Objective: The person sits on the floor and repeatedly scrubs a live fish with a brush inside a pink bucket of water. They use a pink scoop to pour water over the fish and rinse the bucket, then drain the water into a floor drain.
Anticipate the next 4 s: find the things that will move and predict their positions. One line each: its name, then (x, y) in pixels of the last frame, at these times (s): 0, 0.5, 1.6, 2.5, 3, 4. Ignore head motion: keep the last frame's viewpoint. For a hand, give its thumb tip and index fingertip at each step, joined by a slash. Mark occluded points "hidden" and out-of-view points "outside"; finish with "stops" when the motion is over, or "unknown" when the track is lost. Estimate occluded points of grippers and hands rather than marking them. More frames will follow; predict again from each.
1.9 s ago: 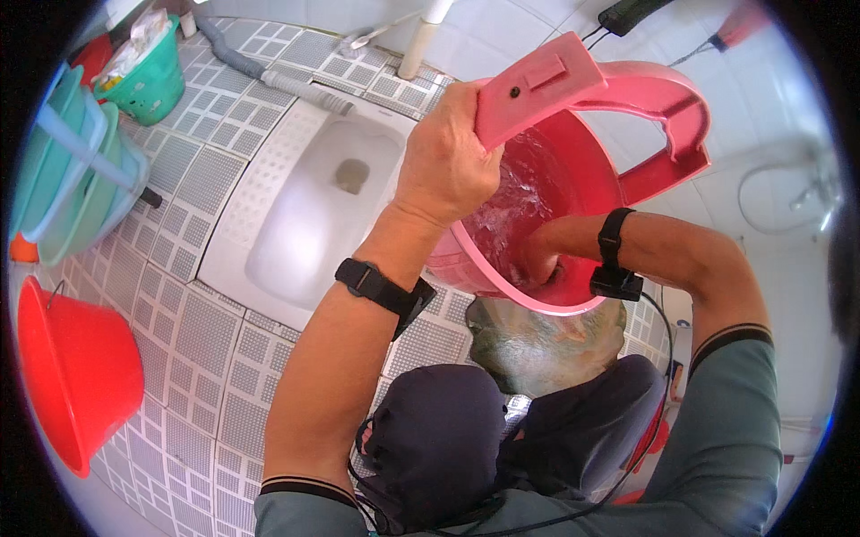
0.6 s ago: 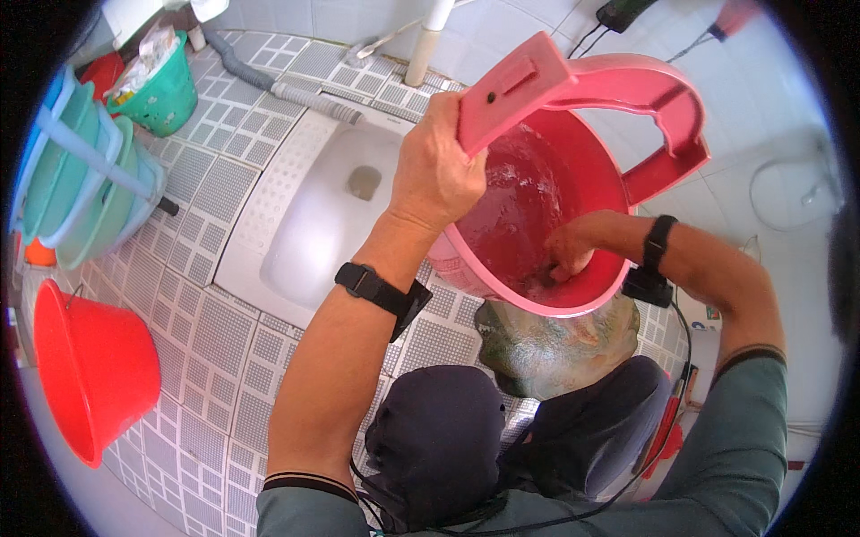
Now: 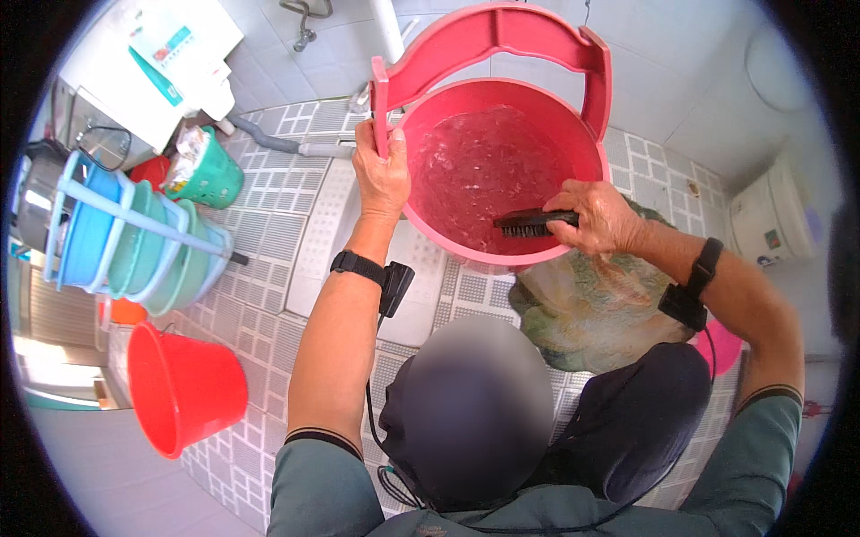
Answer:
pink bucket with handle: (500, 168) (478, 169) (462, 172) (471, 168) (482, 171) (482, 170)
dark wooden scrub brush: (535, 223) (572, 163) (588, 201) (549, 250) (600, 189) (561, 246)
left hand: (395, 129)/(382, 125) (383, 145)/(367, 134) (363, 120)/(352, 113) (363, 120)/(350, 106) (375, 117)/(362, 102) (372, 118)/(359, 103)
right hand: (555, 224)/(549, 204) (602, 188)/(586, 167) (574, 219)/(594, 190) (524, 268)/(552, 267) (606, 193)/(598, 195) (549, 255)/(540, 232)

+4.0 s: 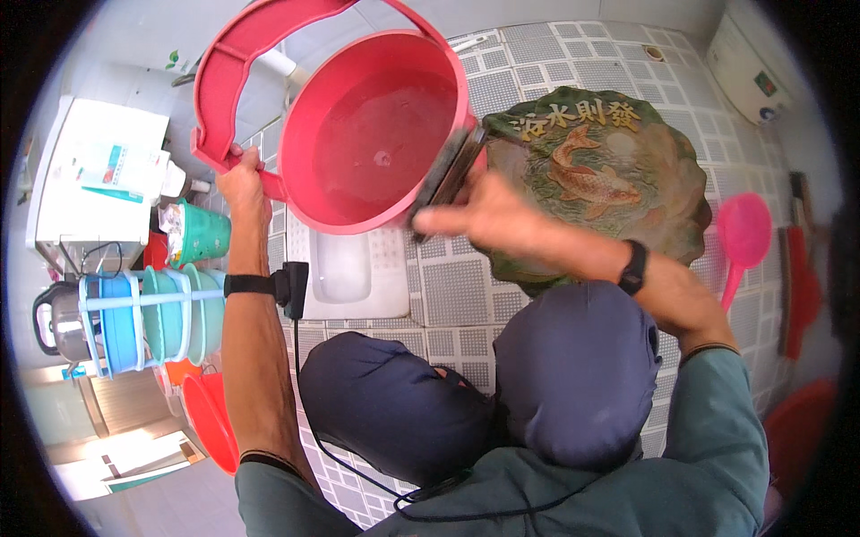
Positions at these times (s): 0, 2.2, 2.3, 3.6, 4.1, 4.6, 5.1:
pink bucket with handle: (376, 134) (371, 118) (369, 118) (351, 148) (352, 155) (361, 148) (370, 141)
dark wooden scrub brush: (447, 181) (330, 228) (322, 225) (336, 216) (317, 168) (307, 185) (325, 211)
left hand: (255, 148)/(238, 145) (276, 130)/(260, 124) (277, 130)/(261, 124) (309, 202)/(336, 195) (290, 159)/(294, 151) (288, 175)/(288, 165) (291, 192)/(298, 175)
right hand: (421, 200)/(427, 174) (382, 237)/(390, 213) (371, 235)/(378, 214) (363, 232)/(372, 200) (388, 224)/(374, 200) (404, 216)/(383, 205) (402, 213)/(385, 201)

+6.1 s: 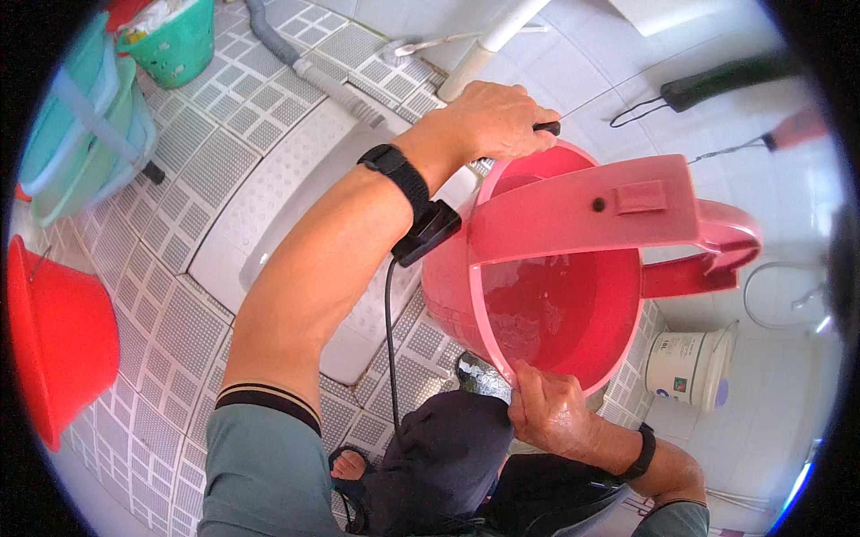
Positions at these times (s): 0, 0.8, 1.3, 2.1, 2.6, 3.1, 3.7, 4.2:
pink bucket with handle: (544, 268) (582, 274) (679, 348) (622, 309) (626, 319) (638, 327) (625, 318) (578, 295)
dark wooden scrub brush: (527, 132) (428, 186) (653, 362) (622, 308) (631, 305) (526, 270) (665, 345) (583, 290)
left hand: (547, 135)/(542, 119) (465, 133)/(447, 111) (694, 366)/(685, 272) (744, 167)/(654, 123) (750, 178)/(663, 132) (757, 203)/(671, 162) (742, 177)/(658, 138) (745, 127)/(668, 121)
right hand: (520, 384)/(520, 362) (505, 380)/(515, 342) (620, 418)/(646, 333) (639, 311)/(633, 309) (650, 312)/(644, 314) (545, 263)/(544, 261) (691, 366)/(657, 314) (598, 298)/(572, 287)

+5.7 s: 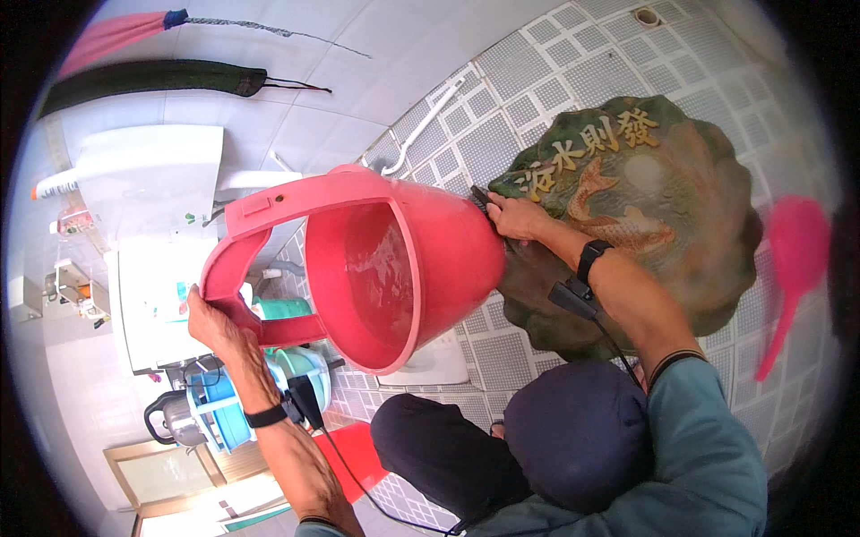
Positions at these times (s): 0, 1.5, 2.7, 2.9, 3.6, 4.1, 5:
pink bucket with handle: (390, 262) (397, 246) (375, 255) (378, 252) (372, 258) (377, 256) (374, 251)
dark wooden scrub brush: (485, 204) (473, 182) (438, 224) (403, 161) (404, 205) (397, 185) (382, 144)
left hand: (193, 283)/(209, 277) (194, 242)/(200, 258) (194, 238)/(202, 240) (198, 233)/(210, 232) (199, 235)/(213, 233) (200, 231)/(211, 224) (199, 234)/(211, 233)
right hand: (492, 204)/(493, 190) (472, 192)/(469, 169) (430, 208)/(444, 181) (403, 174)/(407, 113) (395, 187)/(376, 186) (391, 198)/(386, 196) (358, 152)/(360, 142)

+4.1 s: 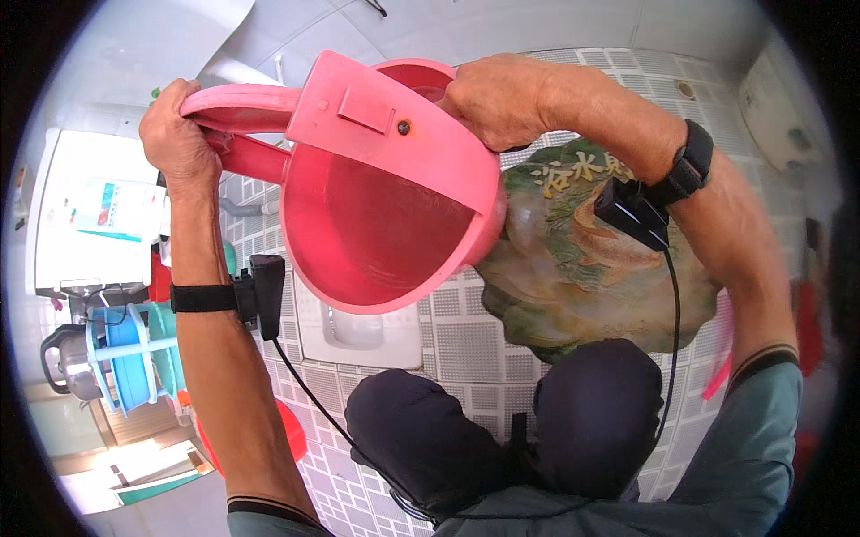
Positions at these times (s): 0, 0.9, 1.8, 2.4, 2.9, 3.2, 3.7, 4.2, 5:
pink bucket with handle: (387, 195) (387, 187) (374, 192) (404, 193) (429, 199) (453, 212) (410, 217) (415, 207) (411, 210)
dark wooden scrub brush: (483, 114) (500, 65) (492, 132) (557, 226) (553, 239) (547, 255) (479, 236) (470, 169) (453, 143)
left hand: (176, 88)/(193, 85) (174, 90)/(190, 94) (186, 93)/(193, 97) (163, 130)/(211, 121) (254, 44)/(283, 65) (287, 107)/(293, 110) (212, 260)/(234, 223) (219, 270)/(242, 219) (215, 270)/(235, 225)
right hand: (460, 127)/(441, 126) (482, 57)/(463, 54) (497, 122)/(467, 105) (569, 213)/(564, 203) (566, 228)/(555, 223) (568, 242)/(555, 240) (488, 262)/(497, 204) (478, 169)/(482, 158) (462, 131)/(458, 132)

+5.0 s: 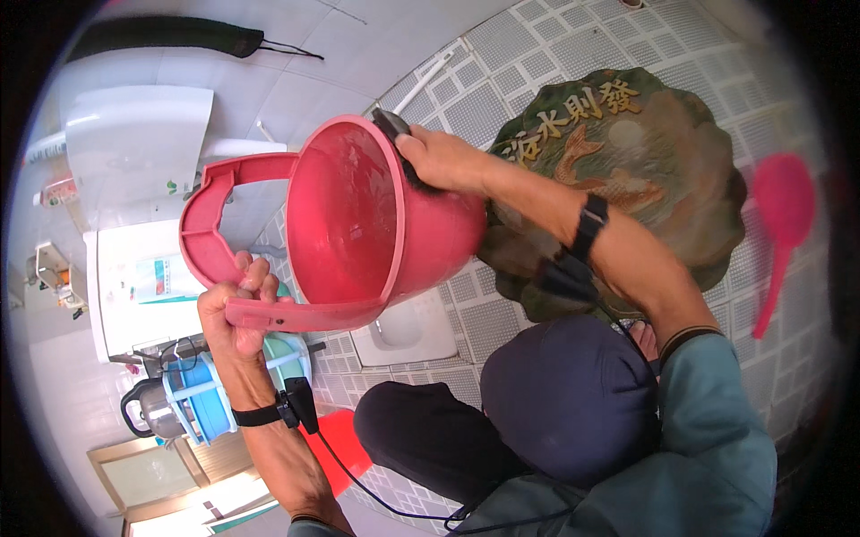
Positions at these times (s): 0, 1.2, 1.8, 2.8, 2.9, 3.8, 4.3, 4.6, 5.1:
pink bucket with handle: (370, 217) (371, 206) (376, 208) (350, 192) (351, 189) (310, 212) (351, 199) (315, 230) (319, 249)
dark wooden scrub brush: (404, 148) (496, 203) (483, 171) (448, 164) (451, 163) (647, 178) (689, 257) (689, 257) hidden
pink long-handled scoop: (782, 231) (782, 231) (782, 231) (782, 231) (782, 231) (782, 231) (789, 241) (787, 210) (302, 149)
left hand: (238, 295)/(244, 264) (244, 303)/(245, 267) (233, 284)/(230, 268) (200, 191)/(210, 182) (201, 193)/(210, 184) (231, 226)/(234, 209) (218, 266)/(229, 239) (241, 243)/(242, 221) (247, 229)/(249, 206)
right hand: (402, 137)/(411, 135) (488, 178)/(500, 201) (483, 160)/(484, 186) (443, 151)/(445, 170) (440, 149)/(442, 168) (636, 206)/(642, 170) (755, 262)/(769, 246) (767, 275)/(768, 280) (379, 59)/(370, 48)

